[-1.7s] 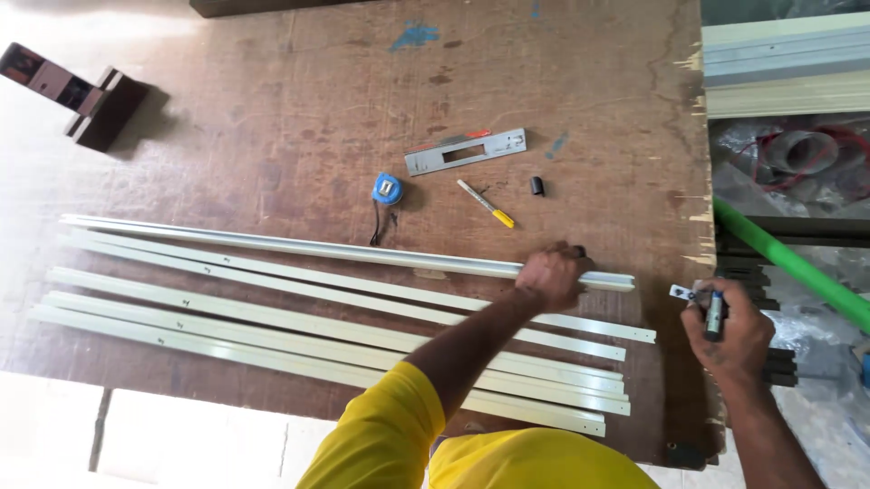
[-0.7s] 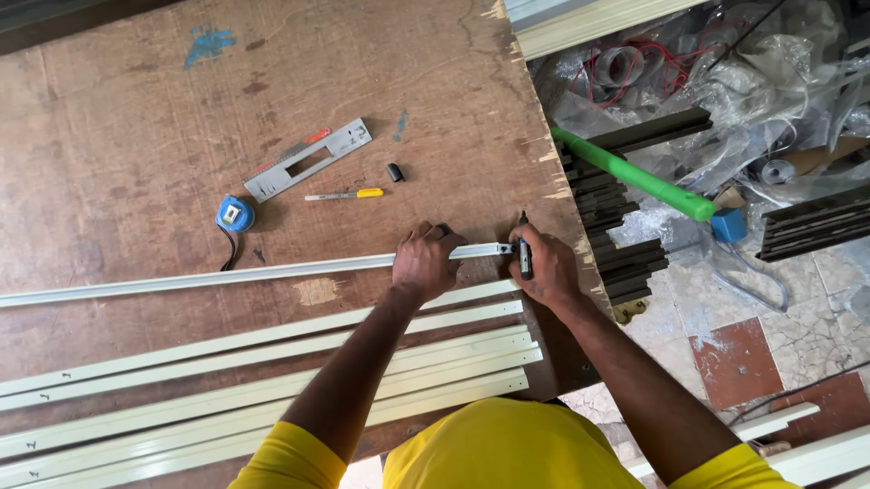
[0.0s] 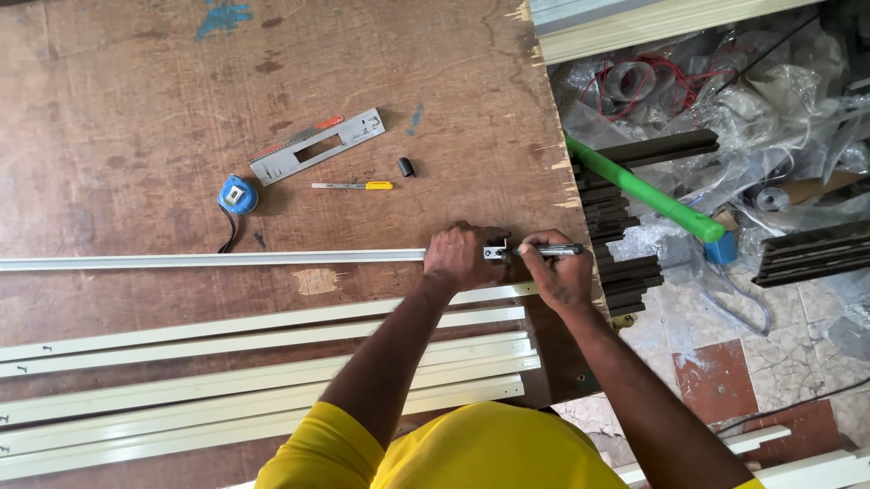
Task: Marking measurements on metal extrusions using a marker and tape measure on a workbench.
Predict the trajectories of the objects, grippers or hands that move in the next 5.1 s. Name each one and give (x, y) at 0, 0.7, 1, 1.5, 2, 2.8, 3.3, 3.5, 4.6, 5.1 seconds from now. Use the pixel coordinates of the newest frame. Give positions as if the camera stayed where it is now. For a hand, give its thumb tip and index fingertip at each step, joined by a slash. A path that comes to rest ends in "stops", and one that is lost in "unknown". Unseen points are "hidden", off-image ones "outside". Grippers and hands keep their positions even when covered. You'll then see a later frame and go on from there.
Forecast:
black marker: (551, 250) (547, 237) (542, 242) (528, 239) (601, 260) (560, 265) (544, 269) (567, 273) (571, 253) (590, 287)
small metal bracket: (496, 251) (496, 253) (493, 251) (494, 245) (572, 249) (532, 269) (511, 273) (508, 268) (510, 269) (568, 275)
cream metal extrusion: (247, 259) (244, 257) (246, 257) (239, 251) (238, 242) stops
cream metal extrusion: (265, 322) (265, 322) (265, 322) (265, 322) (265, 322) (261, 302) (259, 307) (260, 301) (251, 294) (241, 300)
left hand: (502, 272)/(498, 234) (502, 273)/(488, 235) (502, 272)/(494, 236) (492, 262)/(495, 224) (469, 264)/(477, 238) (446, 287)/(453, 268) (526, 298)/(520, 240) (523, 290)/(516, 248) (517, 291)/(499, 260) (488, 309)/(497, 278)
right hand: (524, 245)/(525, 242) (514, 240)/(525, 241) (517, 238)/(524, 239) (510, 254)/(515, 232) (579, 258)/(590, 244) (544, 276)/(549, 263) (536, 290)/(529, 265) (547, 269)/(542, 252) (540, 254)/(549, 253) (574, 283)/(585, 268)

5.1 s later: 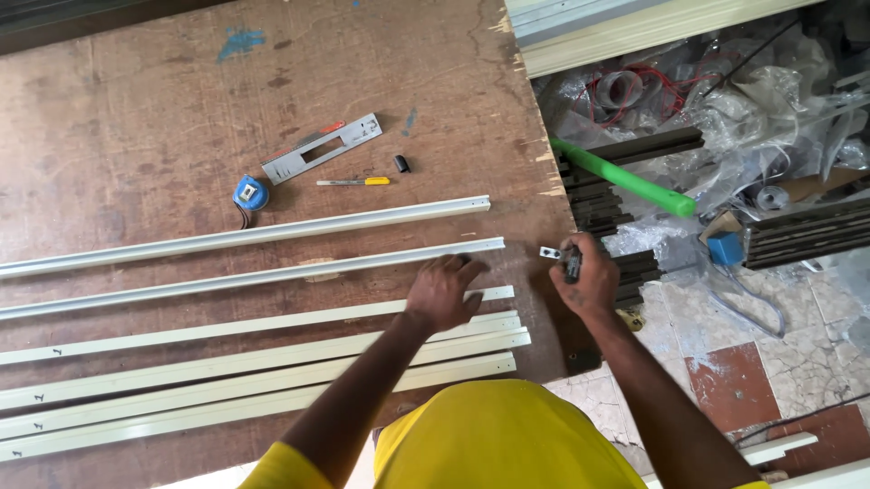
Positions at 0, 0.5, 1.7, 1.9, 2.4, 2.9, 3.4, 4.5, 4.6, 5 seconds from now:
black marker: (572, 262) (556, 273) (529, 276) (541, 275) (549, 279) (513, 279) (508, 278) (569, 285) (563, 287) (543, 289)
small metal bracket: (551, 253) (530, 274) (491, 281) (491, 280) (490, 278) (487, 280) (486, 279) (543, 282) (539, 284) (519, 296)
cream metal extrusion: (257, 325) (254, 309) (245, 308) (244, 305) (244, 310) (243, 312) (242, 312) (259, 302) stops
cream metal extrusion: (260, 360) (260, 360) (260, 360) (260, 360) (260, 360) (260, 360) (260, 360) (255, 336) (259, 330) (262, 327)
left hand: (475, 284)/(482, 254) (456, 310)/(460, 273) (503, 301)/(493, 252) (508, 301)/(496, 253) (508, 301)/(498, 259) (499, 297)/(494, 259) (497, 293)/(486, 261) (463, 297)/(458, 276) (468, 301)/(459, 270) (458, 315)/(459, 291)
right hand: (557, 260)/(566, 244) (539, 283)/(546, 265) (519, 288)/(510, 269) (525, 273)/(519, 256) (535, 273)/(526, 264) (497, 282)/(504, 271) (495, 286)/(494, 273) (552, 289)/(564, 276) (548, 290)/(559, 277) (530, 300)/(537, 287)

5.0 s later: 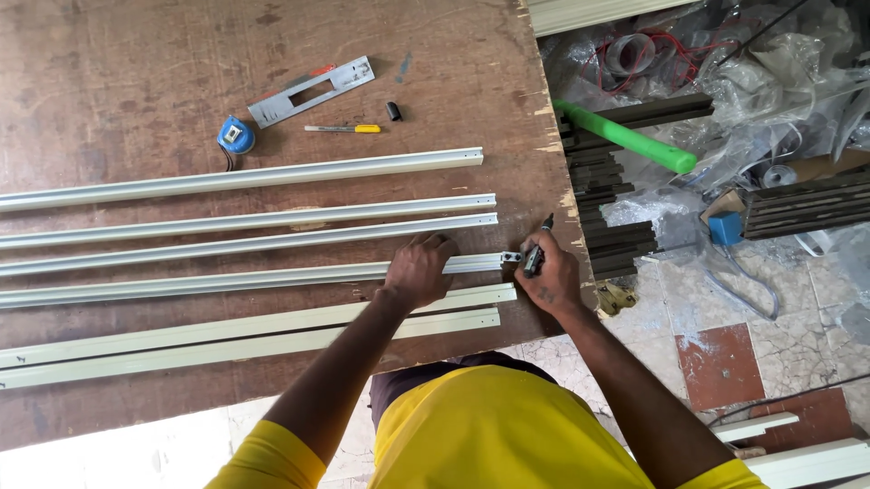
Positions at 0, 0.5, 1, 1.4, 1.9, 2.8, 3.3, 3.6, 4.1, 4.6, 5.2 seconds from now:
black marker: (536, 250) (536, 243) (513, 253) (543, 235) (572, 245) (542, 259) (545, 264) (540, 269) (514, 265) (507, 269) (520, 261)
small metal bracket: (511, 257) (488, 257) (487, 257) (491, 258) (550, 239) (518, 265) (496, 272) stops
cream metal extrusion: (252, 280) (237, 281) (233, 284) (231, 285) (232, 273) stops
cream metal extrusion: (258, 325) (258, 325) (258, 325) (258, 325) (258, 325) (259, 297) (253, 305) (253, 305) (253, 303) (249, 308) (245, 305)
left hand: (449, 274)/(450, 250) (506, 272)/(494, 235) (500, 272)/(495, 238) (493, 271)/(493, 241) (466, 277)/(478, 247) (458, 281)/(462, 258) (508, 292)/(500, 251) (507, 290)/(500, 254) (499, 283)/(496, 258) (497, 282)/(496, 254) (493, 289)/(499, 244)
right hand: (522, 261)/(529, 247) (522, 250)/(516, 236) (502, 259)/(503, 246) (519, 241)/(525, 237) (555, 249)/(565, 230) (528, 276)/(533, 258) (522, 267)/(519, 251) (519, 268)/(520, 264) (503, 273)/(502, 259) (498, 275)/(494, 260) (505, 279)/(513, 257)

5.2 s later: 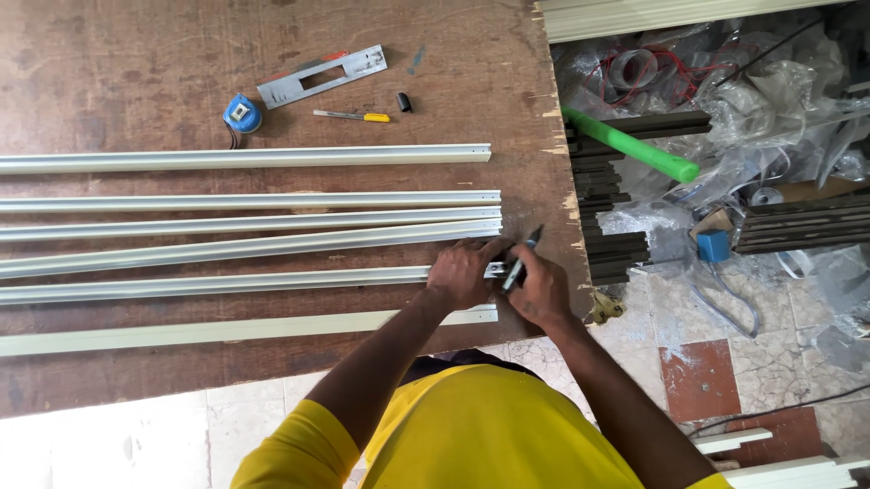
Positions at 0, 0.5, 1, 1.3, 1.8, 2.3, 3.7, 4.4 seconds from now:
black marker: (521, 261) (563, 283) (528, 279) (525, 286) (527, 287) (519, 284) (511, 291) (545, 253)
small metal bracket: (496, 269) (541, 273) (502, 283) (500, 289) (501, 292) (485, 288) (483, 290) (527, 237)
cream metal extrusion: (250, 247) (250, 247) (250, 247) (250, 247) (250, 247) (250, 247) (250, 247) (225, 241)
cream metal extrusion: (250, 281) (245, 273) (245, 273) (245, 273) (245, 273) (245, 273) (245, 273) (223, 267)
cream metal extrusion: (249, 329) (237, 320) (244, 305) (238, 309) (238, 309) (245, 299) (242, 303) (216, 290)
left hand: (494, 287)/(503, 243) (460, 312)/(453, 284) (450, 304)/(456, 279) (462, 271)/(468, 264) (471, 273)/(480, 277) (487, 309)/(486, 268) (487, 303)/(482, 274) (424, 289)/(439, 195)
right hand: (504, 278)/(514, 257) (551, 280)/(559, 272) (513, 288)/(518, 276) (505, 297)/(515, 285) (505, 302)/(514, 285) (498, 302)/(507, 280) (493, 290)/(500, 282) (532, 247)/(544, 241)

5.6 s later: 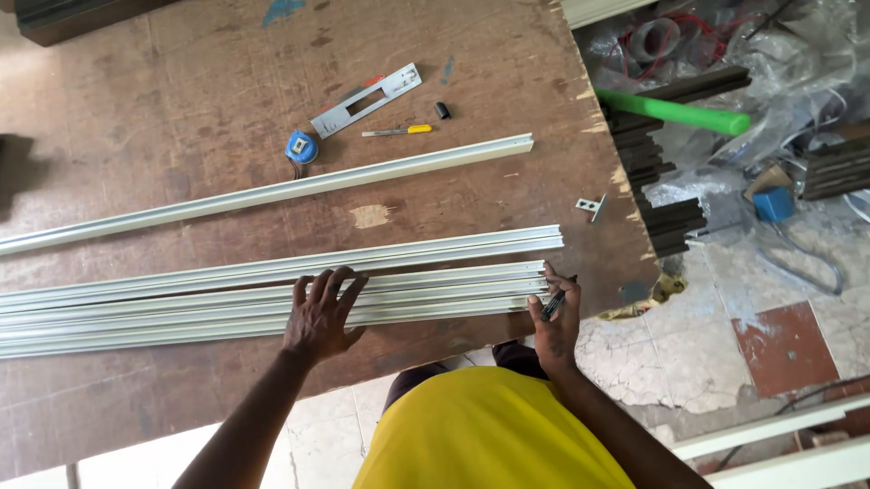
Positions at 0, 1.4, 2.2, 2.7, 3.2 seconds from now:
black marker: (556, 300) (353, 304) (391, 280) (449, 303) (481, 293)
cream metal extrusion: (266, 194) (266, 194) (266, 194) (266, 194) (260, 216)
cream metal extrusion: (279, 265) (279, 265) (279, 265) (262, 256) (255, 225)
cream metal extrusion: (279, 276) (279, 276) (279, 276) (262, 266) (258, 235)
cream metal extrusion: (272, 297) (168, 310) (201, 308) (214, 310) (214, 310)
cream metal extrusion: (272, 311) (169, 341) (202, 324) (216, 327) (216, 327)
cream metal extrusion: (272, 326) (177, 368) (205, 338) (218, 341) (218, 341)
left hand: (363, 331)/(362, 274) outside (284, 343)/(275, 280) (301, 272)/(305, 234) (299, 219)/(291, 163)
right hand: (530, 299)/(547, 280) (342, 353)/(326, 299) (376, 323)/(376, 278) (419, 303)/(438, 278) (448, 290)/(470, 271)

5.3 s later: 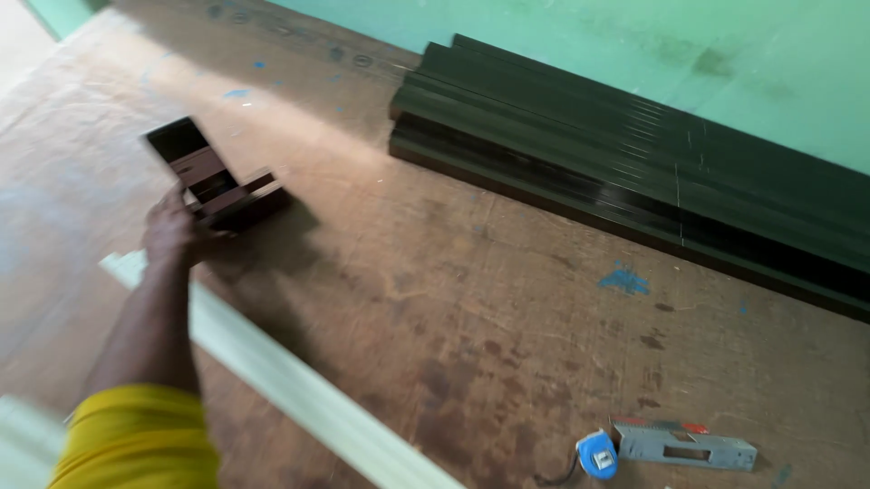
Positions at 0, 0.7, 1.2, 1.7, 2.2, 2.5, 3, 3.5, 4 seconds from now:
smartphone on brown stand: (215, 183) (532, 115) (723, 129) (817, 127) (817, 127) (817, 127) hidden hidden hidden
left hand: (232, 236)/(181, 186) (496, 166)/(484, 146) (663, 157)/(668, 135) (661, 390)/(682, 334) outside outside outside outside outside

